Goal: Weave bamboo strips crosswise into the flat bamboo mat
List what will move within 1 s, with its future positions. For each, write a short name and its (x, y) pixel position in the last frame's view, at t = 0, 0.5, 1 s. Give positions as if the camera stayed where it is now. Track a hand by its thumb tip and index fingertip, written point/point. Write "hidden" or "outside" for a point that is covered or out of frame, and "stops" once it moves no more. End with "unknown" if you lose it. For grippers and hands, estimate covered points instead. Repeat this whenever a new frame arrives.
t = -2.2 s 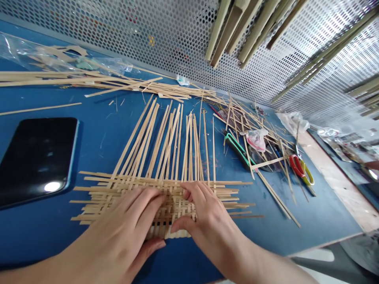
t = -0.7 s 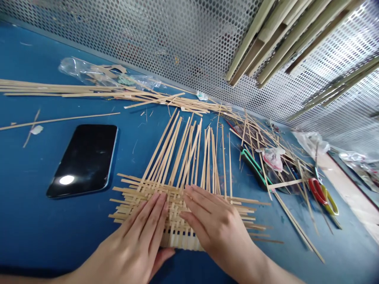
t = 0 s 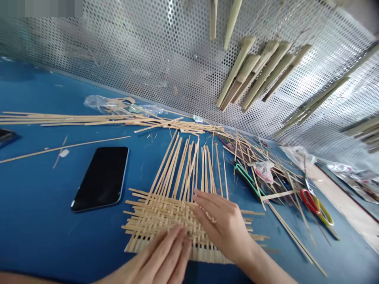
left hand: (180, 267)/(189, 246) (152, 158)/(159, 155) (134, 129)/(132, 133)
right hand: (198, 208)/(190, 204) (335, 182)/(305, 177) (276, 147)/(276, 159)

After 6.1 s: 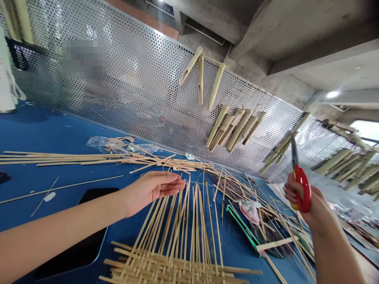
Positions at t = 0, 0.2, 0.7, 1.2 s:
red and yellow scissors: (297, 175) (280, 168) (239, 179) (236, 184)
flat bamboo strip: hidden hidden (202, 183) (219, 180)
left hand: (179, 175)/(181, 178) (173, 173)/(178, 176) (176, 200)/(192, 190) (190, 212)/(194, 209)
right hand: (282, 179)/(289, 184) (265, 172)/(273, 180) (222, 177)/(215, 186) (207, 188)/(216, 190)

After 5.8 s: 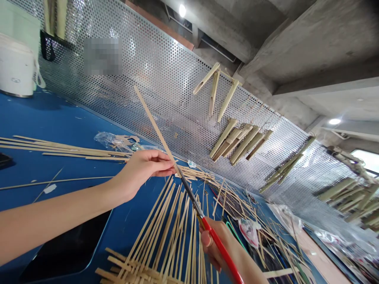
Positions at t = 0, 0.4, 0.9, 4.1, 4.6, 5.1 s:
left hand: (176, 163)/(175, 164) (178, 164)/(169, 160) (177, 166)/(162, 161) (171, 148)/(168, 148) stops

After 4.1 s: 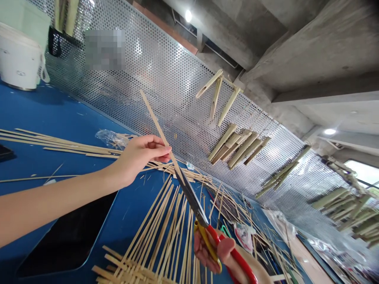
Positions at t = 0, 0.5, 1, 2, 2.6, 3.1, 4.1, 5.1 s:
red and yellow scissors: hidden (206, 227) (206, 227) (206, 228) (205, 226) (205, 227) (222, 221) (217, 220)
flat bamboo strip: (163, 139) (164, 143) (164, 145) (165, 150) (164, 143) (164, 146) (188, 194) (193, 184)
left hand: (174, 149)/(171, 149) (174, 151)/(170, 151) (172, 150)/(169, 150) (172, 153)/(168, 153) (172, 152)/(169, 151) (171, 150)/(167, 151) (195, 203)/(188, 200) (185, 231)/(182, 237)

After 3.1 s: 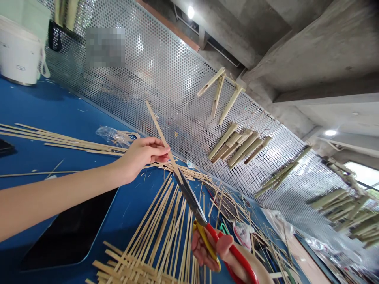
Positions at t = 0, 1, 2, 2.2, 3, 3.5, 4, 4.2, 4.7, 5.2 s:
red and yellow scissors: (205, 224) (221, 218) (217, 217) (217, 217) (212, 217) (212, 217) (210, 218) (210, 219) (206, 223) (209, 219)
flat bamboo strip: (165, 143) (189, 191) (193, 182) (203, 178) (198, 185) (196, 184) (196, 187) (195, 188) (195, 188) (191, 187)
left hand: (172, 147)/(168, 148) (196, 201)/(189, 197) (185, 228)/(181, 233) (186, 227)/(181, 232) (189, 226)/(186, 224) (189, 227)/(188, 215) (188, 227)/(190, 222) (186, 229)/(188, 224) (181, 235)/(185, 233) (190, 229)/(185, 218)
right hand: (226, 235)/(192, 249) (187, 240)/(206, 232) (189, 235)/(205, 227) (188, 235)/(203, 227) (184, 241)/(199, 232) (184, 240)/(198, 229) (180, 248)/(197, 232) (179, 249)/(194, 237) (174, 263)/(190, 247) (182, 247)/(195, 240)

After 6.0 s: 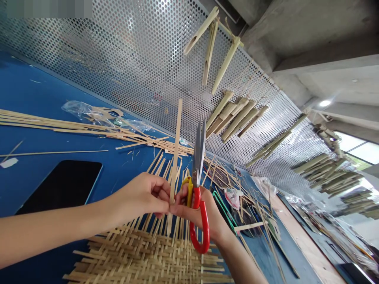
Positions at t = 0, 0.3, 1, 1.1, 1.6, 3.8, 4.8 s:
red and yellow scissors: (196, 189) (199, 189) (195, 195) (195, 197) (198, 197) (283, 236) (282, 232)
flat bamboo strip: (175, 164) (173, 168) (178, 164) (181, 163) (178, 170) (179, 186) (190, 146)
left hand: (171, 210)/(170, 204) (174, 211)/(170, 203) (172, 223)/(166, 229) (170, 224)/(166, 231) (173, 216)/(166, 224) (183, 211)/(167, 222) (174, 193)/(163, 208)
right hand: (165, 217)/(180, 200) (165, 209)/(181, 200) (166, 212)/(181, 203) (166, 214)/(181, 205) (161, 222)/(182, 208) (274, 203)/(275, 201) (171, 191)/(176, 191)

